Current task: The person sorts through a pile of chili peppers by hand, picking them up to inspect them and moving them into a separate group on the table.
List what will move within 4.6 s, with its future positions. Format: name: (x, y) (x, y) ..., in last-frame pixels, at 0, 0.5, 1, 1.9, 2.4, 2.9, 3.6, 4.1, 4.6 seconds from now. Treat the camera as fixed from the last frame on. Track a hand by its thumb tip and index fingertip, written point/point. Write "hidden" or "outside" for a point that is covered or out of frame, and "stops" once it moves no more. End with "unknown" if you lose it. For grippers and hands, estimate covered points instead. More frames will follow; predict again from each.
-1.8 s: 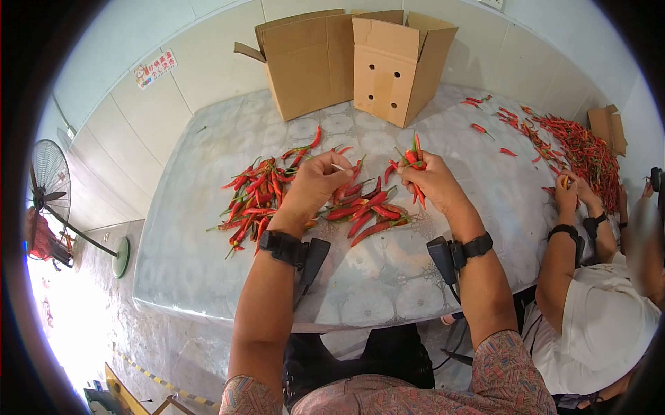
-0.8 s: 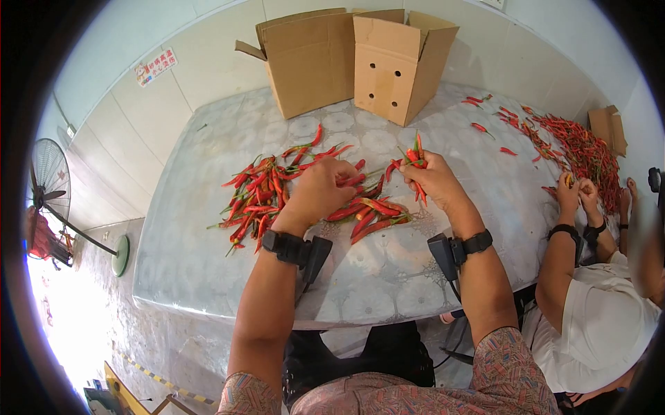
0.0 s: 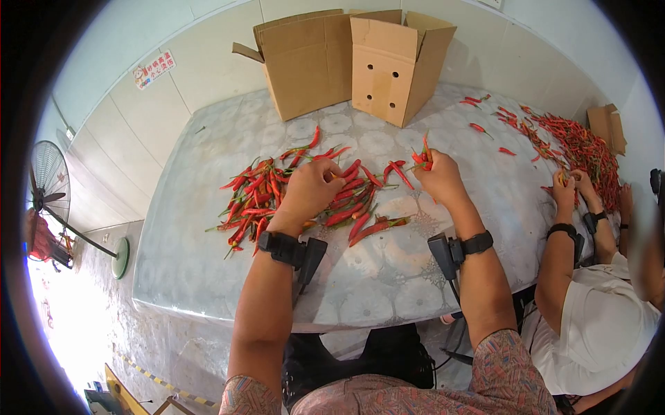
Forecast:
bunch of red chili peppers: (424, 157) (405, 171) (405, 168) (413, 162) (403, 168) (404, 168) (395, 173) (358, 191) (338, 211)
left hand: (343, 184)/(338, 181) (364, 223)/(360, 213) (357, 213)/(353, 207) (366, 232)/(361, 223) (352, 214)/(352, 211) (252, 188)/(250, 184) (237, 179)/(238, 181) (243, 190)/(247, 183) (248, 191)/(250, 182)
right hand: (413, 168)/(418, 165) (408, 188)/(410, 176) (392, 181)/(395, 177) (408, 174)/(412, 163) (397, 181)/(401, 168) (398, 181)/(400, 169) (378, 163)/(380, 166) (344, 177)/(342, 181) (324, 208)/(326, 213)

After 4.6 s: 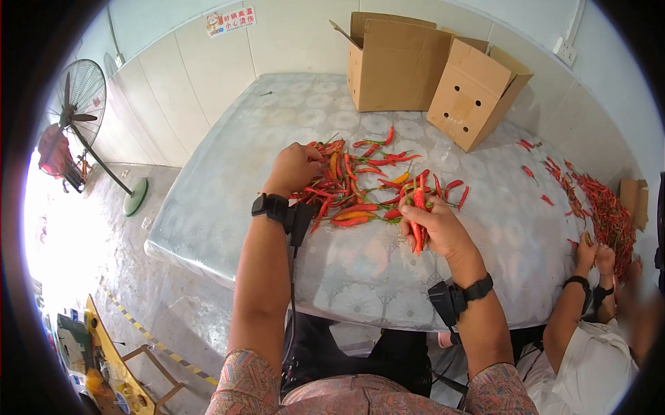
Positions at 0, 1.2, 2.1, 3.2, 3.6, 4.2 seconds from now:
left hand: (318, 167)/(320, 159) (377, 182)/(379, 183) (340, 169)/(331, 165) (389, 211)/(392, 215) (369, 214)/(364, 216) (308, 195)/(308, 194)
right hand: (406, 205)/(404, 211) (406, 210)/(405, 197) (411, 200)/(409, 197) (407, 204)/(405, 193) (415, 195)/(412, 189) (424, 189)/(418, 188)

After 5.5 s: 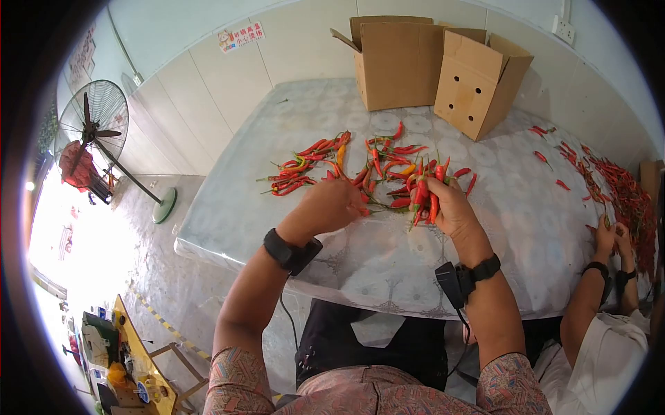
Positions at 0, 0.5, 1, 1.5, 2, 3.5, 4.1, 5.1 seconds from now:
bunch of red chili peppers: (427, 192) (428, 189) (439, 184) (439, 183) (444, 180) (444, 178) (531, 43) hidden
left hand: (355, 208)/(355, 202) (376, 183)/(368, 185) (417, 179)/(421, 167) (366, 146)/(369, 144) (328, 159)/(328, 153) (421, 173)/(435, 160) (406, 156)/(413, 156) (406, 191)/(407, 185)
right hand: (425, 178)/(418, 179) (422, 180)/(416, 180) (430, 172)/(426, 168) (432, 171)/(427, 172) (437, 170)/(431, 170) (434, 173)/(430, 167) (521, 31)/(519, 31) (434, 199)/(432, 194)

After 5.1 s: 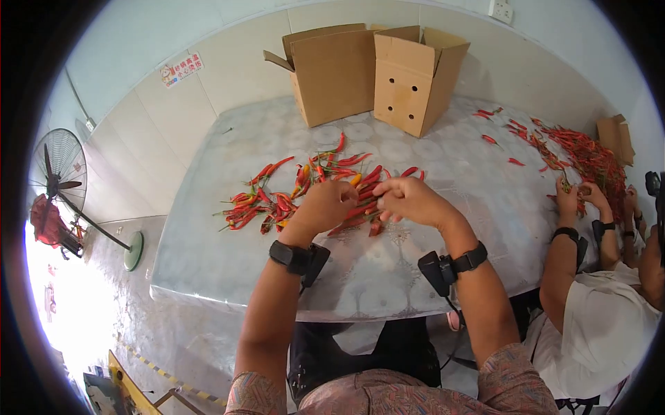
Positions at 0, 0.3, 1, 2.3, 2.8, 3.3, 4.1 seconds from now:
orange-red chili pepper: hidden hidden hidden (416, 208) (411, 220) (416, 222) (416, 222)
left hand: (353, 203)/(353, 196) (353, 212)/(353, 207) (366, 197)/(363, 195) (340, 173)/(341, 167) (340, 171)/(342, 165) (341, 172)/(343, 167) (332, 174)/(334, 168)
right hand: (382, 206)/(380, 201) (395, 185)/(393, 186) (387, 186)/(384, 189) (408, 170)/(407, 181) (389, 188)/(385, 185) (387, 187)/(380, 177) (428, 174)/(431, 178)

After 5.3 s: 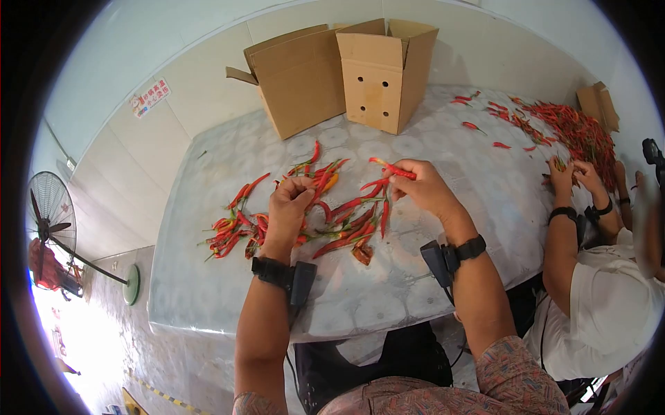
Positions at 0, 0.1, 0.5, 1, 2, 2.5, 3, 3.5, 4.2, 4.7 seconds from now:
red and yellow chili pepper: (393, 169) (409, 158) (397, 165) (401, 165) (403, 172) stops
small bunch of red chili peppers: hidden hidden hidden hidden (375, 205) (368, 188) (366, 197) (367, 184) (360, 205) (360, 194)
left hand: (311, 189)/(311, 184) (310, 189)/(311, 184) (310, 189)/(311, 185) (308, 187)/(308, 185) (339, 197)/(335, 192) (353, 202)/(350, 196) (324, 180)/(321, 181) (324, 196)/(323, 185) (320, 197)/(328, 191) (345, 218)/(351, 227)
right hand: (393, 179)/(386, 178) (403, 169)/(400, 168) (394, 174)/(392, 178) (393, 184)/(398, 177) (372, 196)/(373, 198) (366, 186)/(364, 192) (363, 189)/(360, 197) (368, 189)/(366, 201) (359, 191)/(353, 198) (351, 193)/(348, 196)

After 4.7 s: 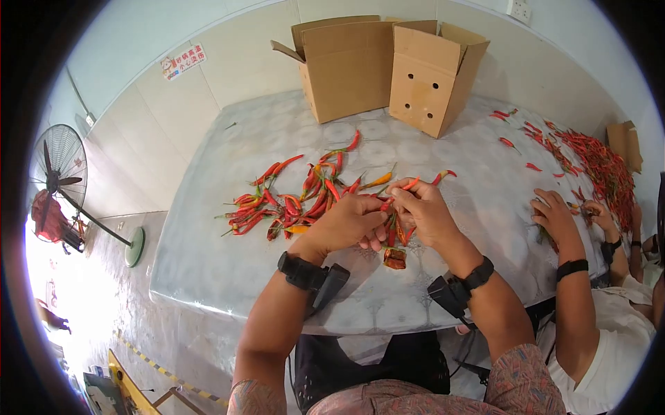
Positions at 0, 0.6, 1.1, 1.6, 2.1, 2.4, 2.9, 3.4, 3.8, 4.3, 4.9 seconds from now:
small bunch of red chili peppers: (403, 192) (421, 189) (415, 204) (433, 215) (428, 212) (426, 211) (428, 213) (417, 214) (419, 209) (424, 204) (425, 210)
left hand: (384, 214)/(388, 224) (409, 217)/(406, 218) (410, 230)/(408, 226) (264, 218)/(263, 215) (250, 229)/(245, 215) (243, 227)/(243, 223) (237, 211)/(240, 213) (328, 201)/(334, 200) (396, 203)/(395, 198) (282, 172)/(282, 167) (312, 172)/(314, 171)
right hand: (395, 190)/(389, 191) (438, 163)/(424, 174) (430, 176)/(420, 185) (440, 190)/(436, 197) (430, 186)/(423, 193) (428, 186)/(420, 190) (426, 187)/(418, 191) (415, 195)/(408, 196) (422, 189)/(416, 195) (428, 184)/(422, 192) (428, 184)/(426, 197)

